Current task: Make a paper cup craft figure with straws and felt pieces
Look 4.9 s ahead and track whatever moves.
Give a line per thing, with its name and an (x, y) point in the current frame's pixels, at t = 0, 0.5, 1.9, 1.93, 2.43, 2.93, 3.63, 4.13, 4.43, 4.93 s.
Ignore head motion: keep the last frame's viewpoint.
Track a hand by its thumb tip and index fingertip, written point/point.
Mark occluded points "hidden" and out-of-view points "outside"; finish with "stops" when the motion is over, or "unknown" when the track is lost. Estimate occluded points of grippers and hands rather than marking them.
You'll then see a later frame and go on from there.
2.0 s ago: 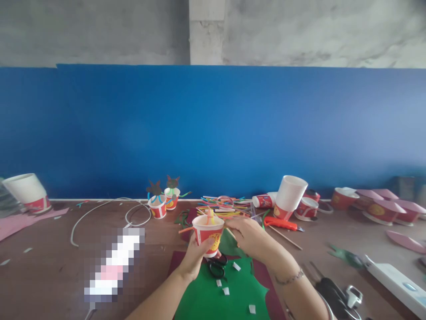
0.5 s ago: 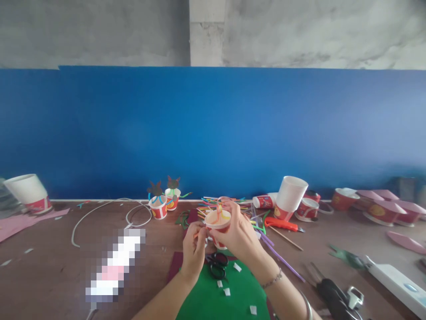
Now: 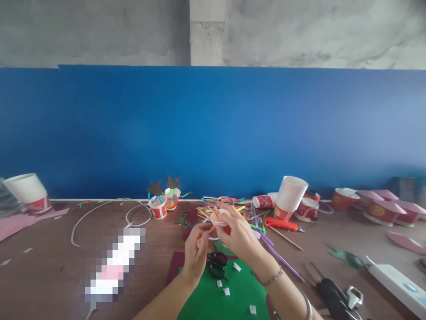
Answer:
red paper cup with straws: (219, 226) (215, 233) (221, 231) (221, 231) (222, 235) (210, 225) (211, 229) (216, 241) (223, 244) (219, 259)
left hand: (208, 232)/(212, 228) (224, 247)/(215, 218) (223, 245)/(222, 228) (223, 245)/(221, 228) (224, 244)/(223, 232) (213, 231)/(213, 222) (208, 232)/(216, 234) unknown
right hand: (220, 224)/(213, 220) (222, 218)/(218, 205) (234, 207)/(228, 200) (234, 207)/(228, 202) (230, 211)/(225, 213) (225, 207)/(223, 214) (225, 216)/(222, 223) (229, 221)/(230, 237) (234, 221)/(233, 237) (227, 232)/(228, 249)

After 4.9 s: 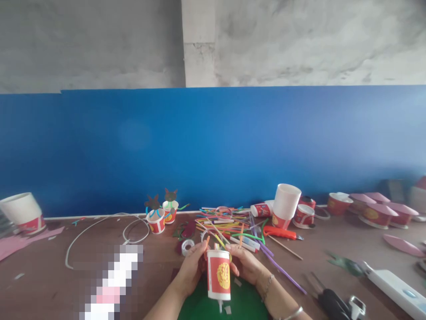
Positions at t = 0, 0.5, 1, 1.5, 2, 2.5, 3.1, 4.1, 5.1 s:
red paper cup with straws: (219, 274) (219, 282) (221, 280) (222, 281) (218, 285) (220, 292) (226, 301) (212, 243) (191, 225)
left hand: (208, 242)/(209, 255) (211, 245)/(207, 260) (212, 244)/(209, 258) (214, 246)/(211, 259) (213, 246)/(208, 260) (214, 247)/(209, 264) (220, 255)/(215, 278) (178, 235)/(185, 236) (233, 287)/(236, 285)
right hand: (225, 244)/(228, 262) (224, 249)/(233, 263) (224, 245)/(232, 258) (221, 248)/(232, 259) (217, 251)/(226, 265) (215, 253)/(228, 269) (215, 252)/(228, 274) (223, 230)/(226, 239) (236, 243)/(234, 240)

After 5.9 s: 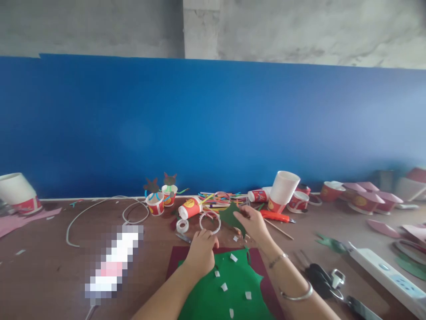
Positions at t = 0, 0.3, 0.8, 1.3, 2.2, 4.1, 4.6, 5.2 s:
black-handled scissors: (188, 241) (204, 242) (196, 245) stops
small white tape roll: (182, 226) (182, 226) (182, 226) (182, 226) (188, 225) (232, 258) (234, 251) (234, 260)
dark green felt scrap: (232, 218) (238, 276) (246, 275) (245, 267) (227, 263) (244, 274) stops
left hand: (208, 253)/(217, 249) (202, 240)/(212, 236) (229, 271)/(235, 275) (252, 316)/(256, 275) (184, 225)/(180, 221) (229, 273)/(230, 246) (230, 268)/(232, 243) (231, 276)/(234, 250)
right hand: (234, 213)/(234, 216) (234, 261)/(234, 258) (244, 230)/(243, 234) (256, 221)/(253, 224) (240, 264)/(239, 268) (253, 230)/(251, 235) (246, 217)/(239, 217) (237, 217)/(235, 223)

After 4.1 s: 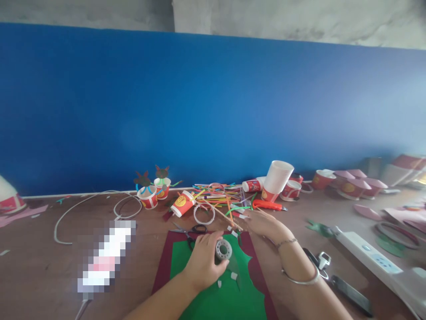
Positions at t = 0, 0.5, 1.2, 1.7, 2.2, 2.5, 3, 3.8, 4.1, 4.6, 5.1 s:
white marker with red end: (240, 216) hidden hidden hidden (242, 218) (240, 215) (236, 197) (223, 227) (225, 226) stops
left hand: (222, 261)/(224, 236) (223, 257)/(225, 233) (224, 264)/(227, 239) (224, 261)/(225, 238) (223, 258)/(226, 237) (224, 258)/(226, 236) (229, 276)/(237, 256) (233, 275)/(233, 252) (234, 276)/(234, 251) (228, 271)/(228, 250) (228, 271)/(229, 249)
right hand: (247, 219)/(244, 223) (239, 207)/(233, 207) (231, 207)/(229, 213) (238, 208)/(236, 209) (245, 211)/(234, 206) (236, 204)/(231, 198) (233, 199)/(234, 196) (225, 232)/(222, 227) stops

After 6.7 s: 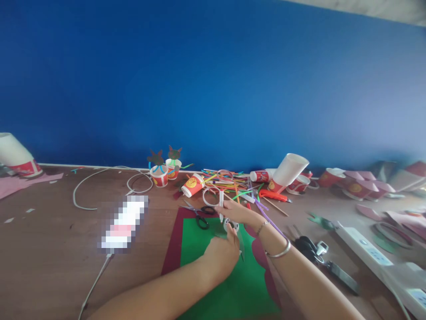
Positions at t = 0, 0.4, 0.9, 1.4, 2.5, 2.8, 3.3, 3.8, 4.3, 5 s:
white marker with red end: (221, 204) (218, 204) (218, 203) (227, 202) (255, 219) (259, 228) (256, 237) (240, 230) (238, 225) (252, 235)
left hand: (228, 249)/(235, 230) (230, 249)/(235, 230) (228, 249)/(235, 229) (228, 248)/(234, 230) (227, 248)/(235, 230) (227, 246)/(234, 230) (228, 241)/(234, 231) (230, 242)/(234, 233) (228, 221)/(228, 220) (238, 236)/(231, 230)
right hand: (215, 208)/(221, 215) (213, 210)/(223, 217) (213, 208)/(221, 214) (223, 204)/(228, 212) (242, 216)/(243, 226) (245, 224)/(244, 231) (243, 231)/(242, 238) (241, 234)/(232, 223) (237, 232)/(234, 220) (244, 235)/(244, 231)

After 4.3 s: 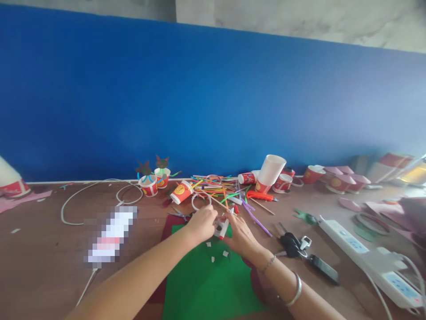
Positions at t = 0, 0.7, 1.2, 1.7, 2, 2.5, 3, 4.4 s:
white marker with red end: (225, 228) (237, 235) (199, 247) (197, 244) (197, 245) (206, 253) (221, 260) (240, 216)
left hand: (215, 224)/(216, 223) (225, 238)/(219, 233) (225, 236)/(220, 229) (224, 238)/(220, 231) (225, 238)/(220, 232) (224, 238)/(219, 228) (225, 236)/(218, 229) (221, 232)/(220, 220)
right hand: (225, 234)/(221, 222) (230, 236)/(230, 232) (202, 247)/(200, 242) (202, 242)/(200, 236) (203, 242)/(201, 237) (210, 255)/(205, 251) (219, 255)/(217, 257) (232, 208)/(230, 215)

